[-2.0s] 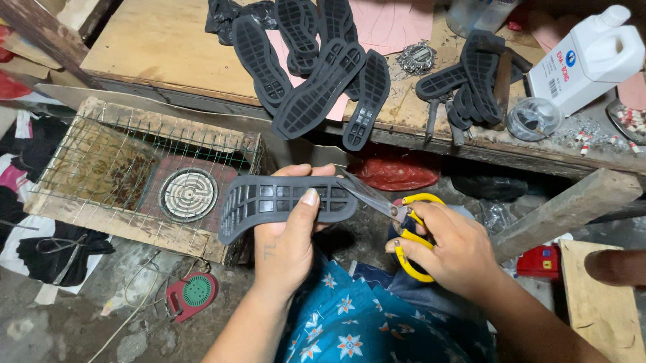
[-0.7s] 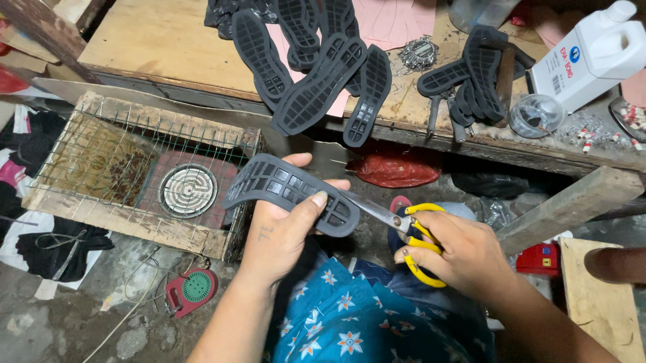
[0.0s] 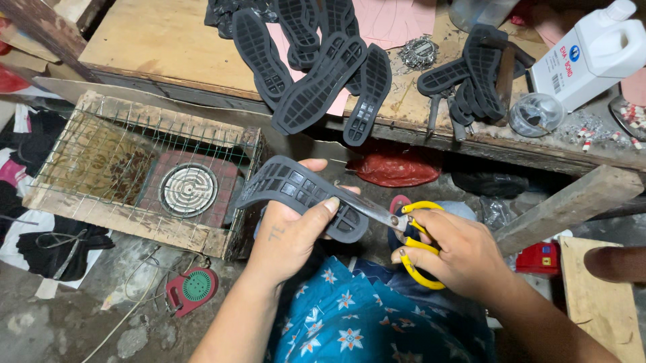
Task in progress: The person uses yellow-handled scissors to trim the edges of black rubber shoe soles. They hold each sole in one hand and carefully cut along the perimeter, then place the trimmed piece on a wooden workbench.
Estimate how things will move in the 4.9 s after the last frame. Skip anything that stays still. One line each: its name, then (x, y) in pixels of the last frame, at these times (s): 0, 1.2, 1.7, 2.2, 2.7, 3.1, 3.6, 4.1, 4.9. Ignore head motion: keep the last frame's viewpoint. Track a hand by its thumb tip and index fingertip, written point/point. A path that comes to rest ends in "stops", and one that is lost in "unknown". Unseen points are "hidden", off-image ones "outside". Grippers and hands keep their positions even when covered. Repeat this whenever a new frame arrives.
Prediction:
yellow-handled scissors: (402, 224) (398, 227) (396, 225) (395, 224) (390, 227) (392, 228) (393, 228) (392, 228) (385, 228)
black rubber shoe sole: (303, 192) (313, 198) (313, 198) (318, 202) (290, 196) (283, 193) (288, 194) (299, 200) (306, 199)
left hand: (331, 202)/(324, 164) (341, 211)/(336, 170) (344, 213)/(336, 167) (351, 224)/(343, 175) (311, 203)/(304, 171) (308, 198)/(302, 164) (309, 198)/(304, 165) (321, 203)/(314, 175) (323, 206)/(326, 185)
right hand: (402, 258)/(410, 220) (398, 262)/(409, 223) (399, 260)/(407, 221) (398, 256)/(391, 224) (388, 263)/(397, 219) (392, 263)/(401, 224) (390, 264)/(402, 225) (391, 262)/(403, 221) (382, 259)/(392, 223)

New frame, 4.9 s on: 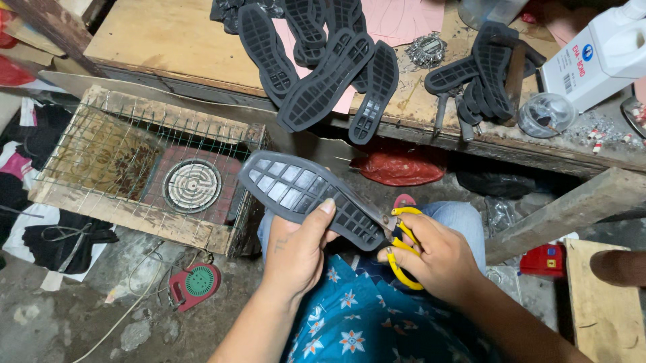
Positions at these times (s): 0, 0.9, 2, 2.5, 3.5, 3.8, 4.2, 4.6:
yellow-handled scissors: (391, 228) (393, 227) (399, 228) (397, 228) (405, 203) (394, 204) (424, 216) (417, 222)
black rubber shoe sole: (311, 198) (324, 202) (325, 200) (343, 218) (368, 213) (358, 208) (355, 214) (353, 207)
left hand: (328, 205)/(332, 184) (344, 217)/(352, 202) (327, 206)/(340, 193) (349, 223)/(365, 217) (338, 201)/(357, 158) (384, 235)/(355, 176) (378, 233)/(359, 188) (377, 233)/(350, 168)
right hand: (386, 259)/(397, 222) (404, 253)/(401, 217) (413, 256)/(406, 220) (410, 256)/(400, 229) (397, 228)/(385, 216) (388, 224)/(381, 211) (406, 243)/(405, 202) (403, 255)/(400, 206)

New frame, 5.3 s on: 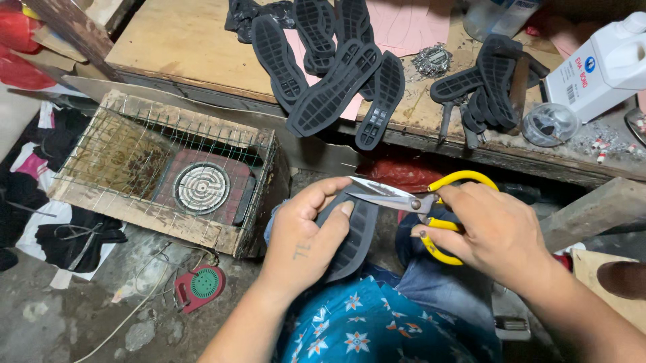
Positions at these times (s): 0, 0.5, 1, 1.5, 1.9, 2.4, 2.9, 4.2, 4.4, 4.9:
yellow-handled scissors: (424, 206) (422, 211) (422, 221) (442, 184) (420, 202) (412, 215) (407, 215) (396, 209) (392, 208) (391, 199)
black rubber shoe sole: (350, 234) (336, 243) (335, 252) (381, 217) (347, 204) (302, 193) (299, 193) (319, 193) stops
left hand: (348, 209)/(352, 184) (339, 222)/(348, 210) (338, 235)/(347, 223) (377, 239)/(361, 251) (361, 219)/(373, 191) (317, 200)/(328, 174) (317, 200)/(329, 174) (239, 156)/(254, 125) (241, 156)/(264, 128) (279, 177)/(309, 146)
right hand: (420, 236)/(440, 196) (430, 239)/(442, 199) (430, 251)/(440, 210) (409, 217)/(416, 191) (402, 230)/(401, 207) (404, 249)/(424, 209) (403, 250)/(420, 210) (384, 237)/(387, 216) (383, 239)/(383, 219) (391, 231)/(398, 197)

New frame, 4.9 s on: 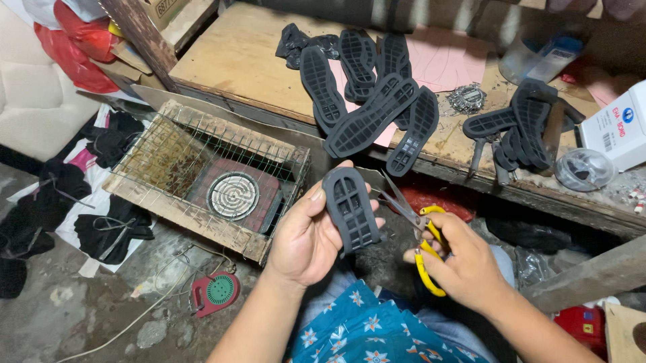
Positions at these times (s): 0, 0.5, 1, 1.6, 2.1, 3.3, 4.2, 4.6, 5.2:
yellow-handled scissors: (419, 225) (427, 220) (426, 221) (429, 221) (424, 222) (435, 227) (426, 234) (433, 233) (436, 237)
black rubber shoe sole: (351, 212) (363, 228) (365, 235) (362, 237) (360, 245) (359, 226) (340, 204) (333, 202) (332, 198)
left hand: (318, 191)/(348, 166) (333, 201)/(364, 177) (332, 198)/(367, 178) (337, 203)/(369, 180) (337, 205)/(370, 186) (379, 248)/(349, 193) (363, 231)/(339, 201) (365, 231)/(344, 202) (368, 229)/(350, 203)
right hand: (416, 257)/(425, 224) (419, 253)/(437, 218) (423, 253)/(439, 219) (426, 253)/(442, 214) (423, 256)/(437, 216) (430, 265)/(439, 220) (424, 273)/(439, 227) (428, 273)/(444, 226) (437, 275)/(450, 232)

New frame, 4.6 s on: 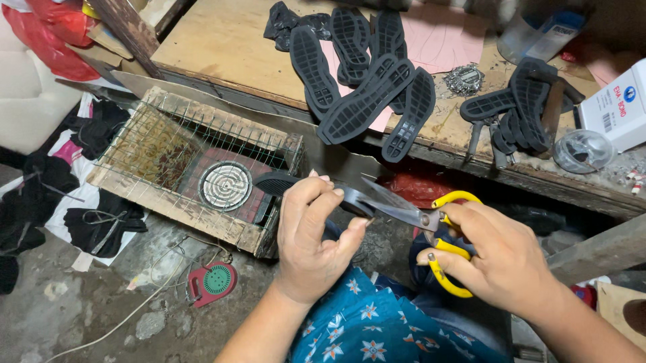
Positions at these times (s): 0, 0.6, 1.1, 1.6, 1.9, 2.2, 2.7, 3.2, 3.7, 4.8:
yellow-handled scissors: (431, 221) (435, 224) (435, 224) (439, 219) (442, 220) (441, 218) (447, 216) (435, 214) (446, 206) (439, 211)
black rubber shoe sole: (328, 192) (327, 187) (317, 184) (343, 190) (348, 190) (353, 190) (355, 192) (362, 222) (361, 232) (321, 75)
left hand: (362, 221)/(340, 191) (365, 219)/(346, 193) (364, 216)/(352, 195) (370, 217)/(345, 187) (371, 215)/(346, 185) (378, 216)/(344, 183) (377, 215)/(340, 177) (318, 188)/(349, 154) (354, 214)/(349, 174) (285, 90)/(283, 72)
right hand: (426, 261)/(443, 213) (435, 263)/(448, 219) (437, 266)/(452, 220) (440, 259)/(454, 209) (444, 258)/(457, 213) (443, 256)/(458, 208) (442, 255)/(457, 205) (443, 247)/(442, 206) (446, 229)/(451, 201) (438, 225)/(449, 208)

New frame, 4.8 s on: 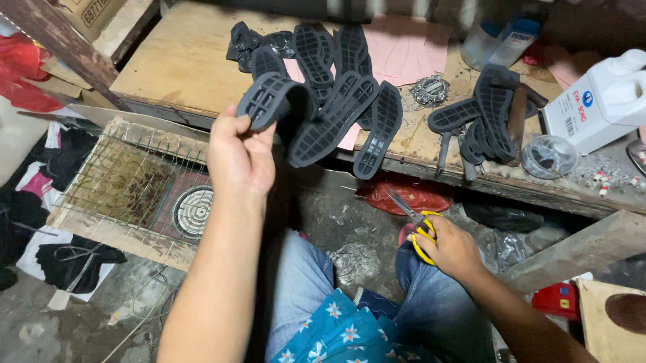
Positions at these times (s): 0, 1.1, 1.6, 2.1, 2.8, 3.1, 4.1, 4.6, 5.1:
yellow-handled scissors: (418, 222) (415, 222) (413, 221) (413, 220) (419, 195) (403, 217) (410, 232) (400, 247) (395, 275)
black rubber shoe sole: (280, 101) (224, 93) stops
black rubber shoe sole: (381, 129) (381, 129) (381, 129) (387, 126) (357, 200) (358, 210) (347, 239) (323, 229) (315, 230)
left hand: (244, 119)/(240, 100) (231, 119)/(226, 115) (350, 173)/(344, 163) (374, 138)/(379, 129) (362, 258)/(360, 193) (339, 234)/(350, 207) (354, 248)/(348, 211) (320, 234)/(317, 202) (312, 232)/(308, 192)
right hand: (418, 236)/(428, 217) (413, 238)/(425, 219) (412, 236)/(424, 218) (413, 236)/(426, 218) (410, 216)/(404, 199) (380, 243)/(387, 209) (382, 261)/(397, 223) (393, 277)/(397, 238) (396, 304)/(393, 269)

